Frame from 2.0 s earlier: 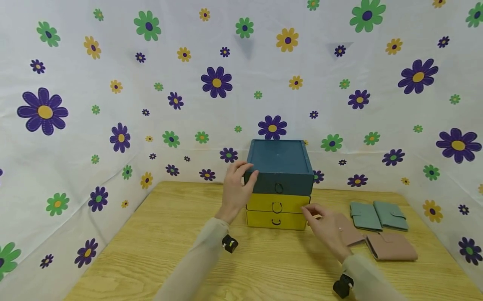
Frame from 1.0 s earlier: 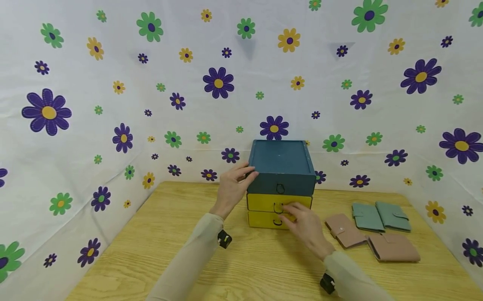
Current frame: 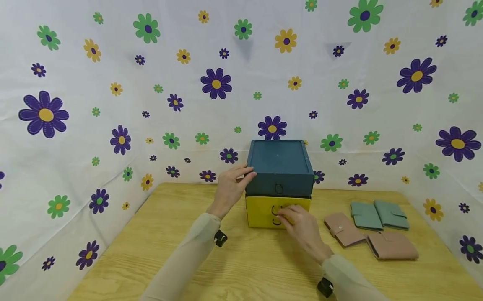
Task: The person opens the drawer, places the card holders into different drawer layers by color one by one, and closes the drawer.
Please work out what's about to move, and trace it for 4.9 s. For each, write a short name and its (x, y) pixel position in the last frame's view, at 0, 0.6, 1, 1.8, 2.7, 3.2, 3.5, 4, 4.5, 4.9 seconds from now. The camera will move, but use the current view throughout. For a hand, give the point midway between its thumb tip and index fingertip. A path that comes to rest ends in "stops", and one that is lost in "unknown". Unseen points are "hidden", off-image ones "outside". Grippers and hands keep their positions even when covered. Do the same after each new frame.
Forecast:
yellow drawer with loop handle: (278, 206) (278, 208) (279, 210) (279, 213) (279, 218) stops
right hand: (268, 212) (268, 217) (268, 219) (268, 227) (267, 237) (266, 241) (267, 242) (278, 224) (299, 205) (316, 201)

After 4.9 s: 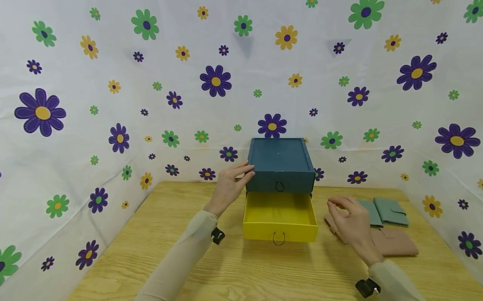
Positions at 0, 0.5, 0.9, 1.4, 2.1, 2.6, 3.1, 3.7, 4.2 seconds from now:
right hand: (316, 199) (324, 206) (327, 216) (324, 226) (320, 227) (321, 223) (322, 226) (325, 224) (325, 222)

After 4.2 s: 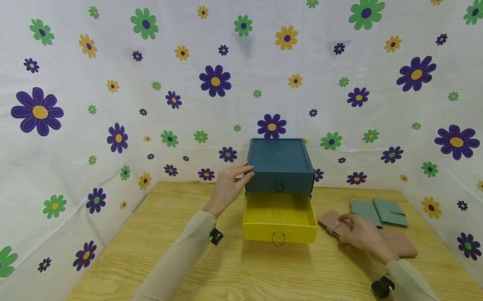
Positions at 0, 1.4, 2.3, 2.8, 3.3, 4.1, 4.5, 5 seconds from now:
pink card holder with metal snap: (336, 225) (338, 214) (342, 197) (336, 199) (330, 206) (296, 207) (284, 207) (273, 208)
right hand: (324, 223) (327, 213) (329, 197) (324, 200) (320, 205) (289, 207) (277, 206) (266, 206)

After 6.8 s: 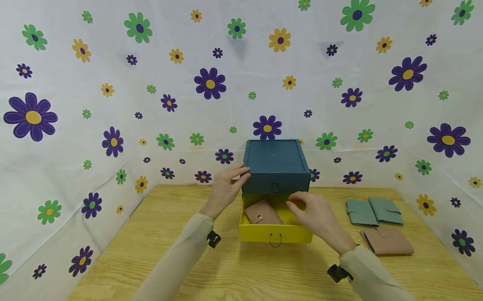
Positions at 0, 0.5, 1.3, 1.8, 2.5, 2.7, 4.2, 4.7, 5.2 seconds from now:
pink card holder with strap: (388, 242) (388, 242) (388, 242) (388, 242) (388, 242) hidden (351, 239) (346, 237) (347, 237)
right hand: (277, 200) (291, 196) (318, 200) (337, 212) (357, 230) unknown

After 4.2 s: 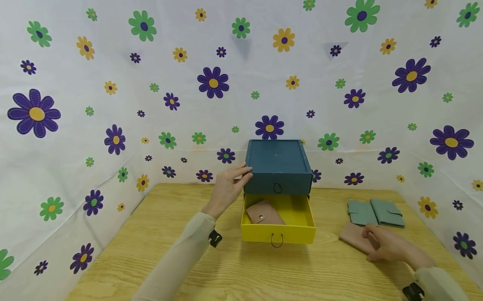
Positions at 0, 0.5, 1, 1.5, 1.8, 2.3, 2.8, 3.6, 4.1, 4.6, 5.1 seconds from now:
pink card holder with strap: (360, 239) (356, 237) (356, 236) (355, 238) (352, 238) (347, 235) (346, 220) (332, 207) (312, 211) (291, 209) (284, 208)
right hand: (348, 241) (344, 239) (343, 237) (342, 239) (339, 239) (333, 236) (332, 222) (321, 206) (302, 208) (280, 207) (275, 204)

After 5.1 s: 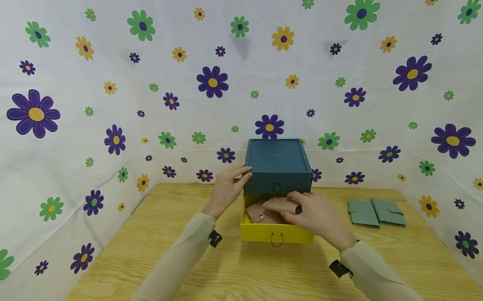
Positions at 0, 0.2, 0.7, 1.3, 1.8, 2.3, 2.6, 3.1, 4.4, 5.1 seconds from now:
right hand: (275, 204) (274, 205) (279, 202) (288, 202) (295, 201) (291, 211) (285, 218) (274, 230) (267, 240) (266, 230)

